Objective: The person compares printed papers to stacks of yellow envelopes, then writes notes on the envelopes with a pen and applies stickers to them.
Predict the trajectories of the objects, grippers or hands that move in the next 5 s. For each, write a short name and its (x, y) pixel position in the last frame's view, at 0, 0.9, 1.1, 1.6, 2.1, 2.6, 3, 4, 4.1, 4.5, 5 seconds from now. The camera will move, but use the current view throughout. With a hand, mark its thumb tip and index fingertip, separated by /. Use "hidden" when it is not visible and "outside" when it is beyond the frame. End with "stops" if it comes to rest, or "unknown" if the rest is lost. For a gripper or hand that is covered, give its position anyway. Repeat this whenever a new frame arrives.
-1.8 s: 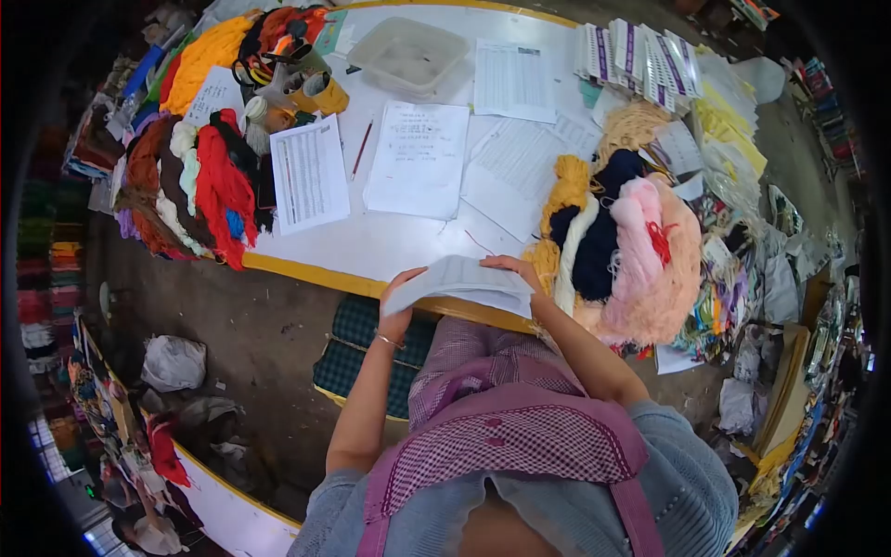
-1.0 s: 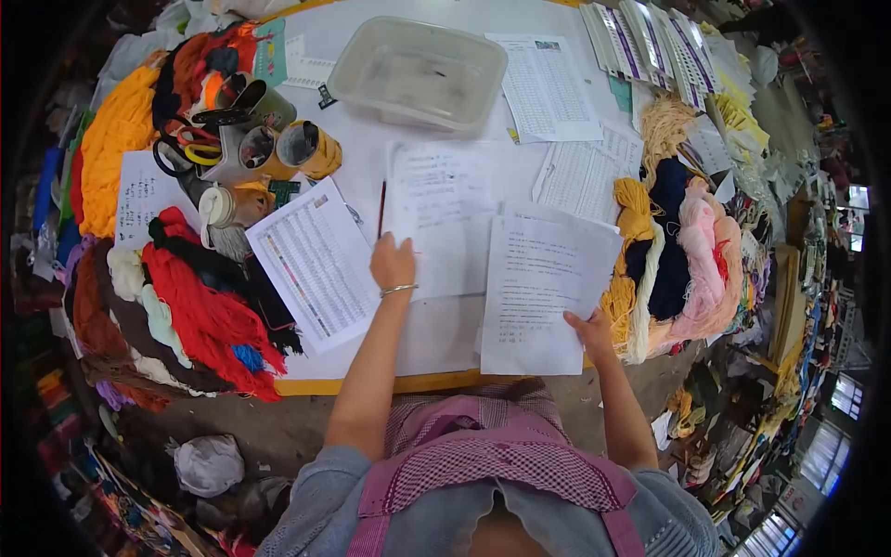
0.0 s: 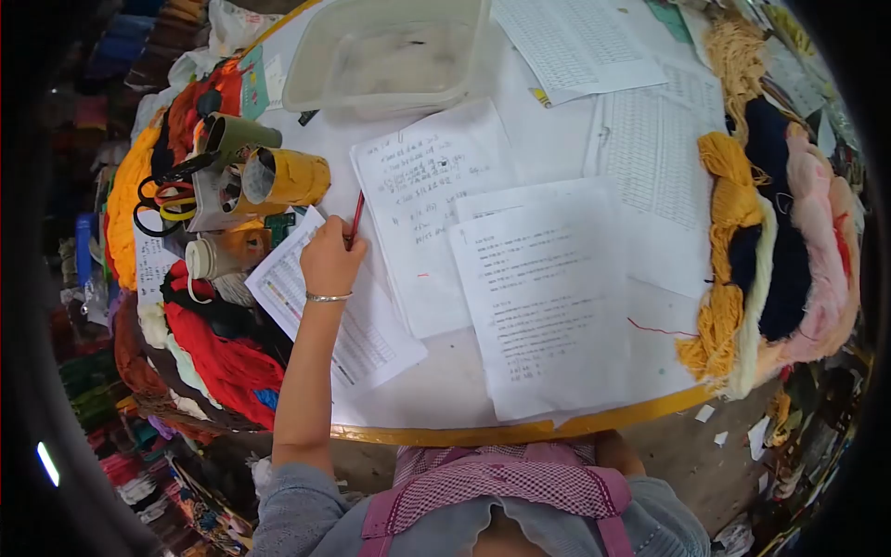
red pencil: (355, 223) (367, 258) (426, 309) (602, 321) (613, 284) (536, 320) (578, 273) (593, 193) (591, 179) (598, 175) (625, 195)
sheet with printed text lines and handwriting: (543, 297) (543, 297) (543, 297) (543, 297) (537, 309) (471, 352) (450, 347) (471, 329) (470, 330) (471, 334) (470, 337)
loose pile of printed table sheets: (657, 174) (657, 174) (657, 174) (657, 174) (657, 174) (657, 174) (657, 174) (662, 195) (667, 186) (665, 192) (656, 173)
left hand: (356, 239)/(343, 235) (374, 290)/(371, 278) (426, 361)/(426, 347) (463, 387)/(468, 362) (484, 325)/(466, 284) (416, 377)/(390, 330) (402, 379)/(372, 338) (416, 361)/(392, 325) stops
right hand: (564, 423)/(568, 411) (599, 393)/(602, 374) (571, 473)/(565, 461) (597, 368)/(603, 357) (573, 341)/(614, 324) (523, 364)/(552, 335) (560, 315)/(596, 303) (617, 223)/(616, 222) (614, 209)/(614, 208) (590, 228)/(613, 211) (656, 225)/(648, 205)

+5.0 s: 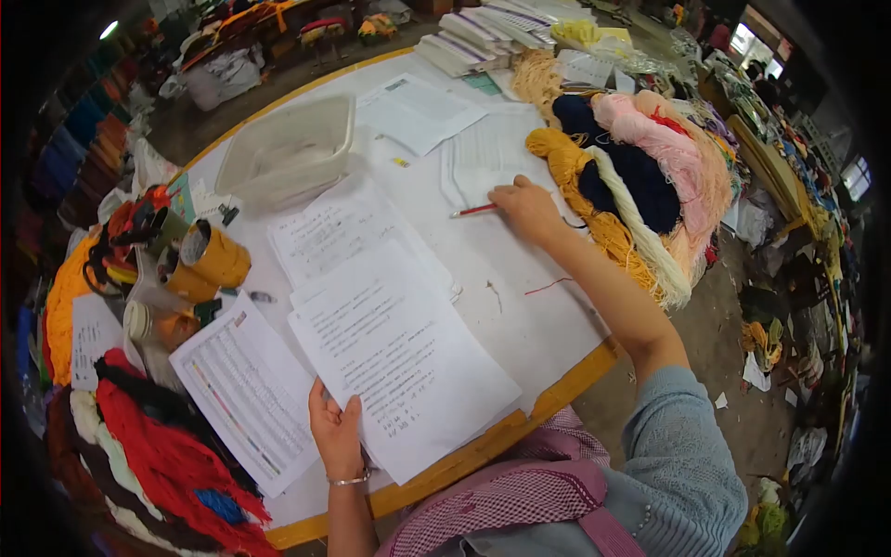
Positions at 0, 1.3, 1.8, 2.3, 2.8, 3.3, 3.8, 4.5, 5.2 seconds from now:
red pencil: (484, 207) (471, 287) (492, 280) (498, 232) (312, 351) (464, 312) (608, 196) (499, 310) (516, 317)
sheet with printed text lines and handwriting: (398, 356) (418, 376) (447, 357) (408, 361) (301, 444) (305, 449) (305, 449) (299, 427) (287, 392)
color chart sheet with small dark picture: (248, 391) (248, 391) (248, 391) (261, 398) (159, 433) (366, 339) (539, 210) (509, 197) (509, 197)
loose pile of printed table sheets: (490, 164) (452, 187) stops
color chart sheet with orange picture: hidden hidden hidden (487, 422) (487, 422) (487, 422) (487, 422) (436, 356) (443, 363)
left hand: (354, 400)/(323, 375) (376, 412)/(358, 381) (255, 433)/(224, 429) (252, 452)/(235, 454) (158, 508)/(158, 507) (316, 406)/(322, 413) (280, 427)/(251, 413) (285, 459)/(262, 462) (260, 439)/(259, 444)
right hand: (513, 208)/(500, 197) (469, 319)/(475, 312) (497, 299)/(510, 296) (479, 281)/(483, 270) (326, 376)/(330, 365) (453, 354)/(452, 347) (603, 213)/(613, 193) (499, 360)/(526, 324) (513, 355)/(513, 343)

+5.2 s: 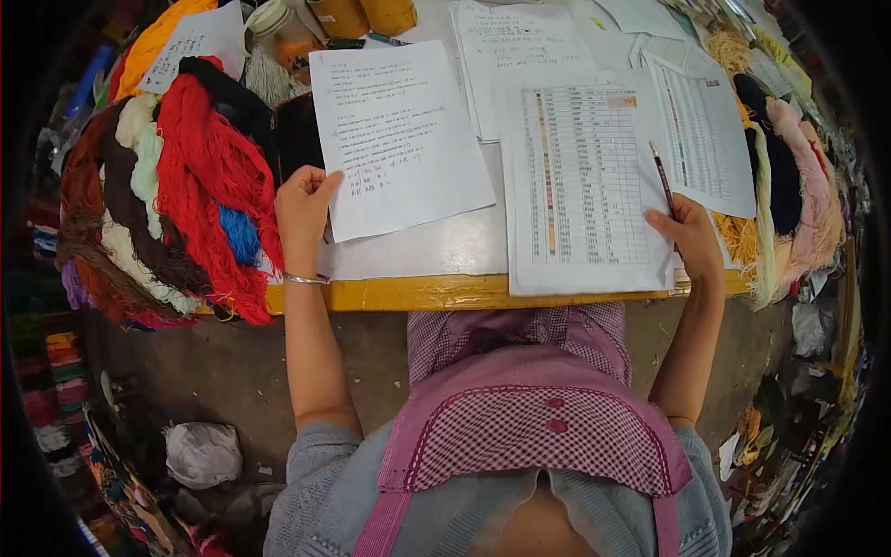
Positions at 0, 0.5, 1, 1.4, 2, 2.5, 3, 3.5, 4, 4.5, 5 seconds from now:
red pencil: (665, 185) (640, 198) (733, 176) (758, 188) (634, 284) (618, 310) (620, 316) (616, 306) (618, 311) (631, 305) (639, 303)
color chart sheet with orange picture: (585, 184) (555, 213) (634, 180) (679, 166) stops
color chart sheet with olive swatches: hidden hidden (562, 222) (562, 222) (551, 216) (552, 217) (556, 212) (549, 204) (551, 208) (551, 196) (565, 188)
stapled black-and-white table sheets: hidden hidden hidden hidden hidden hidden hidden hidden hidden (531, 303) (509, 299)
left hand: (336, 176)/(330, 183) (416, 533)/(427, 517) outside outside (475, 160)/(455, 105) (479, 166)/(460, 115) (465, 114)/(461, 110) (446, 105)/(449, 86) (446, 115)/(444, 95) (446, 117)/(437, 93) (452, 128)/(438, 98)
right hand: (648, 216)/(647, 210) (633, 225)/(647, 227) (712, 192)/(706, 194) (744, 193)/(745, 191) (597, 298)/(606, 251) (595, 325)/(594, 280) (599, 322)/(595, 288) (589, 310)/(592, 274) (596, 303)/(598, 274) (619, 285)/(608, 268) (629, 273)/(626, 260)

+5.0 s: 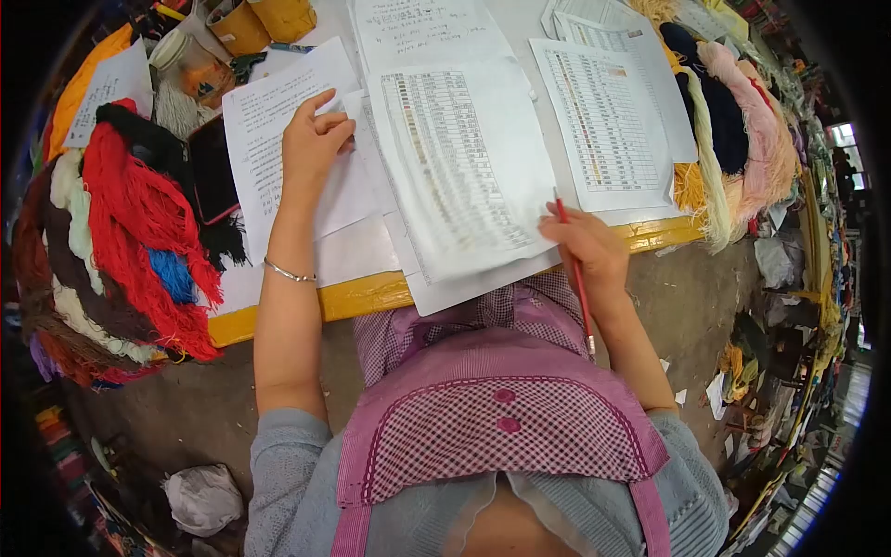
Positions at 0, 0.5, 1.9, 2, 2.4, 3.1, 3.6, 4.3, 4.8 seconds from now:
red pencil: (575, 270) (567, 266) (686, 280) (701, 262) (665, 250) (594, 162) (587, 166) (578, 176) (545, 174)
color chart sheet with olive swatches: (462, 164) (464, 172) (619, 101) (629, 102) (603, 128) (598, 115) stops
stapled black-and-white table sheets: (439, 288) (436, 292) (460, 188) (460, 188) (456, 183) (493, 177) (506, 185) (483, 193) (477, 197)
left hand: (352, 125)/(337, 97) (358, 128)/(340, 98) (355, 126)/(340, 98) (355, 125)/(346, 99) (356, 122)/(346, 99) (398, 127)/(391, 86) (393, 142)/(397, 111) (398, 152)/(396, 130) (400, 157)/(395, 134)
right hand: (559, 240)/(552, 227) (557, 253)/(550, 233) (685, 208)/(685, 201) (703, 211)/(704, 204) (654, 221)/(660, 213) (561, 140)/(558, 125) (544, 144)/(544, 127) (537, 156)/(548, 153) (534, 161)/(548, 132)

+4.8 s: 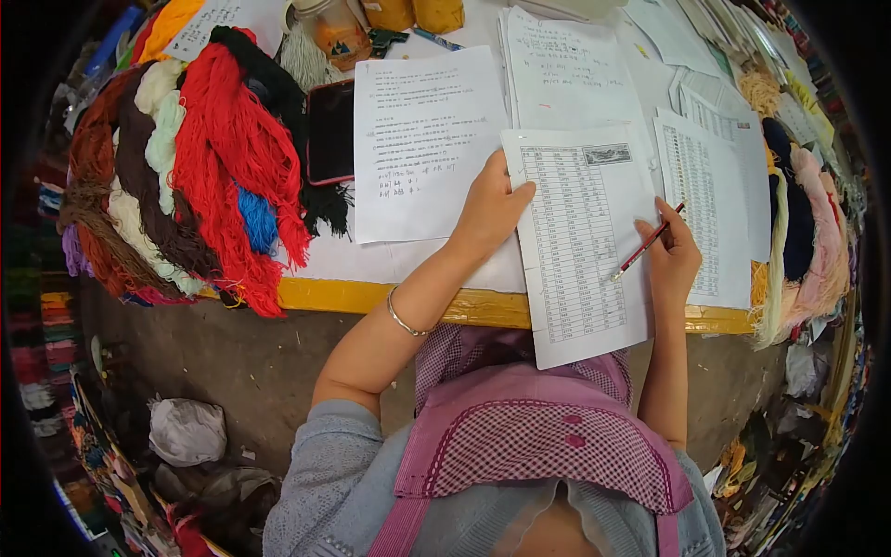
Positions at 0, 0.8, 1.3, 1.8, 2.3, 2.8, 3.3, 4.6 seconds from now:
red pencil: (647, 242) (648, 244) (650, 244) (635, 157) (631, 161) (630, 160) (633, 159) (642, 324)
stapled black-and-white table sheets: (579, 242) (580, 244) (574, 237) (573, 249) (565, 247) (566, 247) (564, 247) (566, 229)
left hand: (534, 187)/(531, 162) (532, 188)/(528, 167) (526, 186)/(514, 154) (523, 173)/(509, 143) (521, 171)/(509, 142) (521, 170)/(510, 142) (520, 170)/(508, 141) (568, 332)/(580, 280)
right hand: (642, 228)/(660, 205) (640, 227)/(658, 208) (644, 227)/(658, 211) (593, 144)/(597, 145) (583, 153)/(586, 152) (583, 150)/(586, 151) (582, 153)/(586, 153) (614, 341)/(635, 295)

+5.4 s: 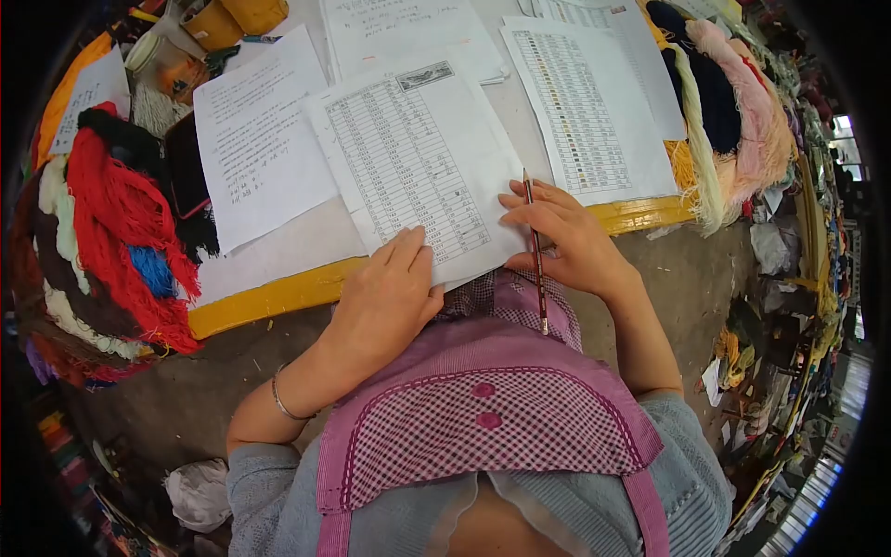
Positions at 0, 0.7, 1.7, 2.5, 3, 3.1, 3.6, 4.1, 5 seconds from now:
red pencil: (536, 251) (552, 256) (529, 251) (559, 272) (580, 182) (534, 168) (490, 145) (513, 132) (579, 111)
sheet with printed text lines and handwriting: (266, 136) (266, 136) (266, 136) (266, 136) (266, 136) (266, 136) (278, 133) (163, 146) (219, 143)
stapled black-and-white table sheets: (415, 170) (410, 156) (351, 119) (426, 159) (422, 178) (422, 178) (420, 175) (424, 172) (434, 128)
left hand: (434, 287)/(428, 255) (410, 254)/(413, 240) (145, 163)/(142, 169) (424, 275)/(420, 266) (219, 202)/(192, 197) (226, 205)/(198, 203) (247, 199)/(232, 205) (136, 234)/(141, 231) (160, 209)/(155, 200)
right hand: (517, 263)/(516, 220) (524, 228)/(524, 216) (508, 263)/(508, 227) (533, 256)/(537, 227) (566, 174)/(563, 165) (532, 177)/(534, 159) (484, 194)/(523, 145) (507, 162)/(536, 155) (546, 134)/(554, 144)

